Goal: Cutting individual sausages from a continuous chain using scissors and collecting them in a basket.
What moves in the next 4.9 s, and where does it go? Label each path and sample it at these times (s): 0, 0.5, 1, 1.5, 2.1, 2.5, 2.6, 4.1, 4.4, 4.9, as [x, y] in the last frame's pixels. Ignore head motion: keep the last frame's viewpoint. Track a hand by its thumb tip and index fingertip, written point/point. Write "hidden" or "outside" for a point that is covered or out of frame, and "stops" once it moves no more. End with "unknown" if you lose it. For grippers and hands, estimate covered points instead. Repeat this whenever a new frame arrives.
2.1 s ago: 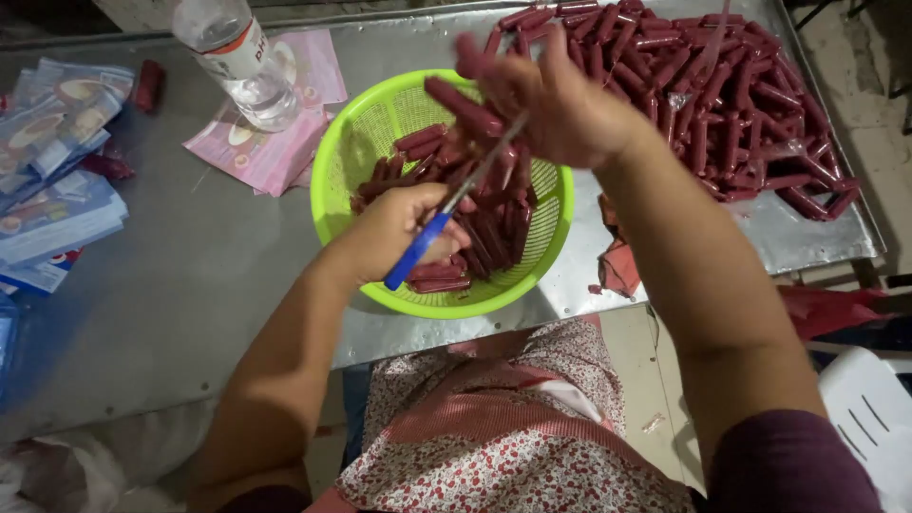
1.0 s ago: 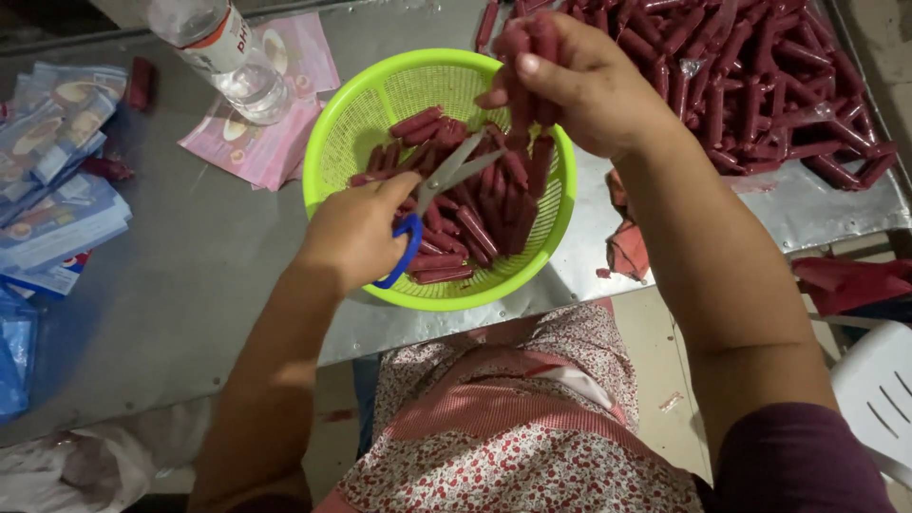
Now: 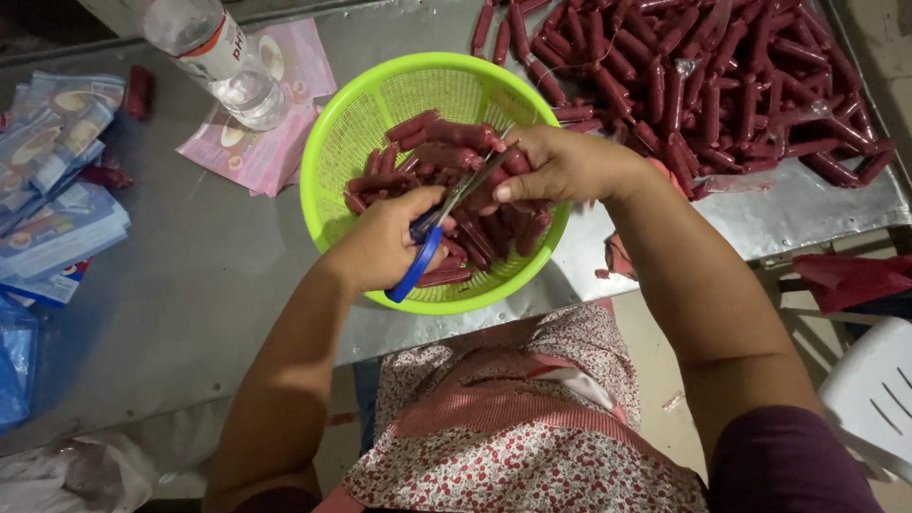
blue-handled scissors: [439, 218] [412, 215] [470, 225] [516, 220] [440, 204] [446, 205] [442, 200] [443, 208] stops
chain of red sausages: [499, 171] [540, 126] [577, 127] [583, 114] [494, 147] [502, 153] [506, 154] [498, 148] [503, 157] [520, 94]
left hand: [450, 259]/[458, 205] [416, 244]/[423, 199] [456, 244]/[478, 226] [519, 252]/[533, 224] [455, 248]/[463, 195] [461, 235]/[466, 201] [461, 233]/[467, 200] [452, 246]/[458, 192] [452, 244]/[457, 219] [428, 229]/[448, 190]
right hand: [486, 197]/[489, 179] [521, 121]/[500, 90] [558, 122]/[529, 87] [559, 111]/[520, 78] [498, 192]/[483, 163] [493, 189]/[499, 172] [493, 188]/[503, 174] [495, 189]/[500, 178] [495, 178]/[490, 166] [510, 96]/[499, 70]

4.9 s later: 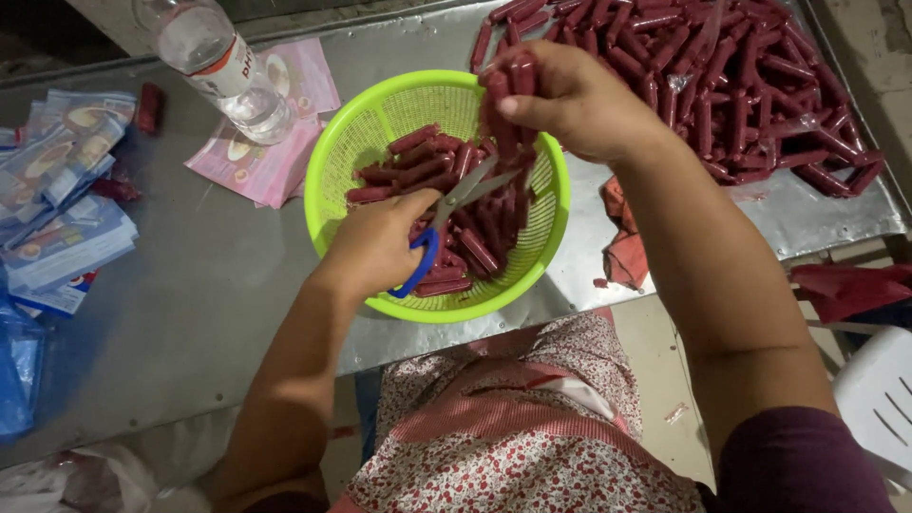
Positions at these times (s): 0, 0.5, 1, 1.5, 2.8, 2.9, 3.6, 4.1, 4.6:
blue-handled scissors: [439, 217] [434, 216] [436, 217] [426, 222] [556, 186] [557, 193] [526, 180] [438, 241] [383, 236]
chain of red sausages: [513, 107] [485, 137] [483, 162] [524, 122] hidden hidden hidden hidden hidden
short chain of red sausages: hidden hidden hidden hidden hidden [680, 104] [607, 98] [521, 129] hidden
left hand: [425, 238]/[445, 199] [442, 255]/[455, 216] [442, 253]/[451, 207] [403, 243]/[417, 205] [531, 186]/[537, 183] [521, 200]/[543, 179] [491, 196]/[504, 179] [415, 255]/[421, 245] [406, 253]/[394, 221]
right hand: [504, 109]/[493, 84] [505, 170]/[480, 131] [473, 193]/[487, 183] [508, 117]/[510, 99] unknown

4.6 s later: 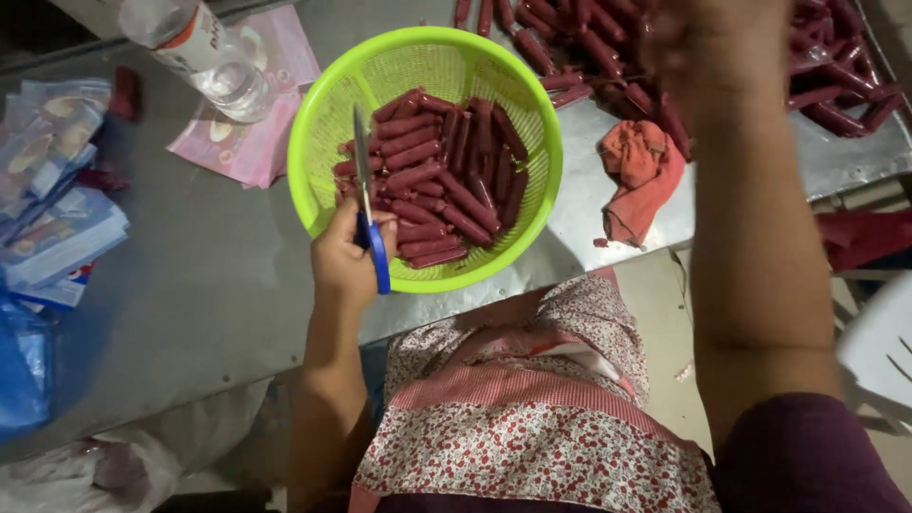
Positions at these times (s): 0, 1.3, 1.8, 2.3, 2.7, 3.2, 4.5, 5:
blue-handled scissors: [368, 211] [385, 221] [380, 223] [380, 239] [382, 255] [391, 238] [402, 230] [389, 244]
chain of red sausages: hidden [487, 15] [487, 15] [487, 15] outside [556, 34] outside [667, 210]
left hand: [393, 227]/[378, 194] [403, 237]/[399, 224] [403, 242]/[387, 207] [402, 246]/[391, 222] [402, 256]/[391, 234] [405, 237]/[398, 213] [415, 244]/[391, 207] [424, 263]/[399, 222]
right hand: outside [577, 59]/[592, 34] [570, 127]/[577, 134] [487, 37]/[490, 22] [473, 42]/outside outside outside [666, 220]/[670, 202]

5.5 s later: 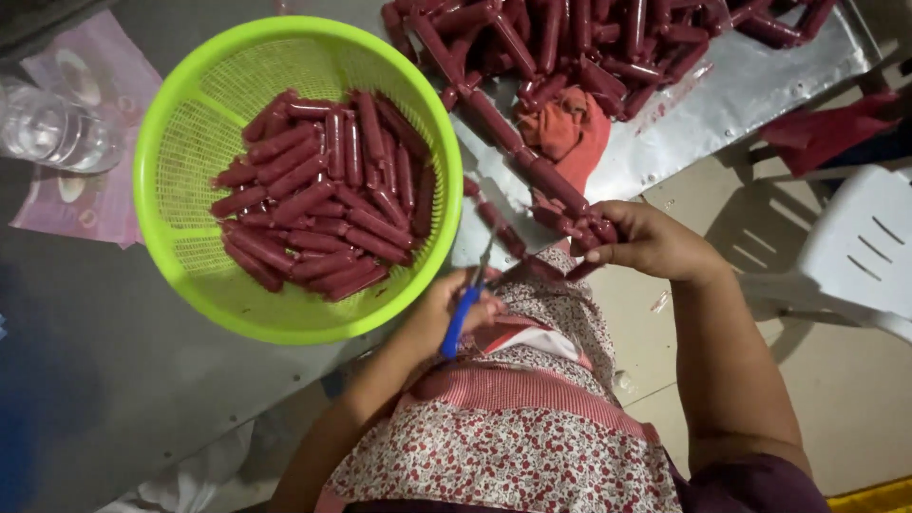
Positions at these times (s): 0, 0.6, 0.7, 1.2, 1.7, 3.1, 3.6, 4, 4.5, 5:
blue-handled scissors: [472, 289] [490, 242] [490, 242] [482, 306] [496, 282] [479, 318] [330, 340] [321, 329] [307, 315] [293, 279]
chain of red sausages: [581, 228] [577, 246] [578, 244] [600, 225] [594, 235] [608, 173] [415, 194] [395, 207] [360, 239] [371, 214]
left hand: [497, 316]/[497, 279] [508, 271]/[513, 242] [503, 272]/[507, 241] [499, 338]/[507, 301] [509, 313]/[515, 280] [487, 363]/[498, 314] [354, 378]/[362, 317] [343, 368]/[345, 331] [328, 357]/[332, 322] [313, 311]/[316, 289]
right hand: [574, 264]/[562, 237] [581, 277]/[564, 250] [583, 275]/[567, 248] [608, 250]/[600, 221] [603, 268]/[596, 237] [618, 187]/[603, 161] [420, 206]/[381, 183] [391, 213]/[363, 197] [356, 273]/[349, 257] [357, 236]/[340, 225]

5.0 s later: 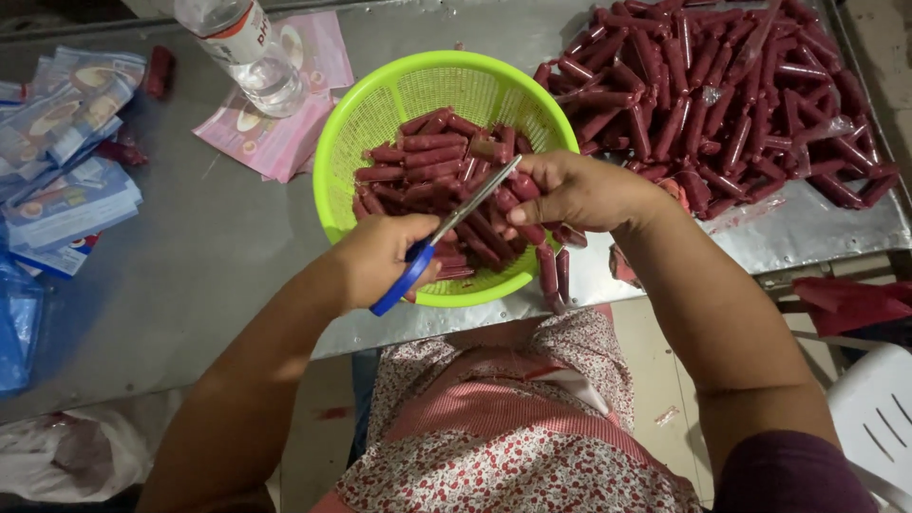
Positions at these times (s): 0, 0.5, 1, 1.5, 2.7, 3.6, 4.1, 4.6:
blue-handled scissors: [433, 239] [429, 236] [431, 224] [464, 239] [491, 233] [507, 219] [503, 210] [510, 212]
chain of red sausages: [527, 207] [537, 183] [538, 194] [559, 157] [572, 203] [573, 142] [571, 170] [554, 164]
left hand: [439, 271]/[446, 255] [438, 273]/[437, 249] [435, 255]/[444, 229] [447, 255]/[473, 224] [493, 259]/[508, 222] [487, 231]/[511, 193] [508, 244]/[520, 224] [512, 250]/[519, 225]
right hand: [509, 220]/[496, 208] [514, 200]/[502, 178] [520, 201]/[482, 150] [539, 140]/[514, 94] [549, 225]/[560, 233] [557, 136]/[547, 133] [575, 137]/[564, 108] [553, 190]/[573, 155]

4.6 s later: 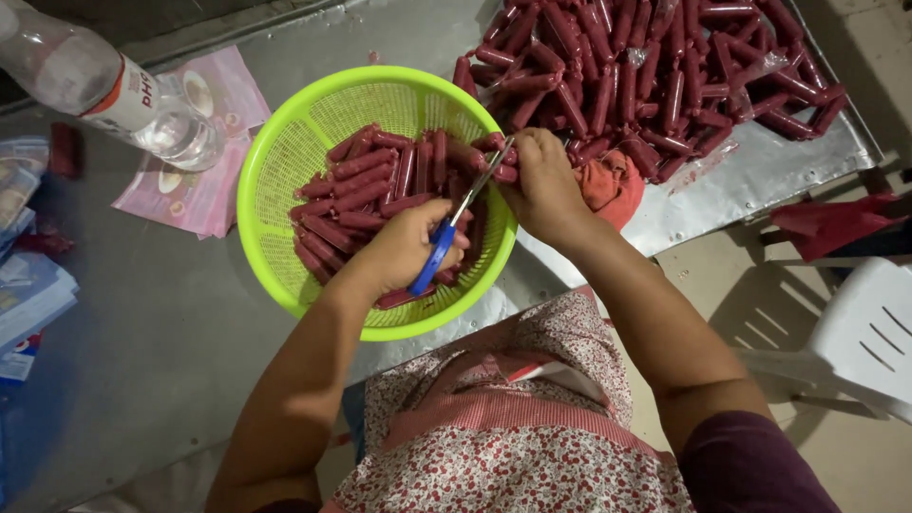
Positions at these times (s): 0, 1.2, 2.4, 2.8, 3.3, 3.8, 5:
blue-handled scissors: [453, 221] [419, 226] [461, 196] [485, 175] [447, 179] [447, 184] [442, 202]
chain of red sausages: hidden [620, 33] [626, 54] [566, 72] [507, 113] [544, 121] [567, 124]
left hand: [464, 260]/[466, 232] [435, 262]/[439, 228] [447, 216]/[461, 189] [462, 195]/[486, 148] [460, 216]/[477, 187] [457, 232]/[477, 188] [455, 233]/[461, 201]
right hand: [497, 185]/[508, 146] outside [635, 13]/outside [546, 58]/[531, 45] [510, 163]/[500, 99] [531, 120]/[529, 114] [546, 107]/[536, 89]

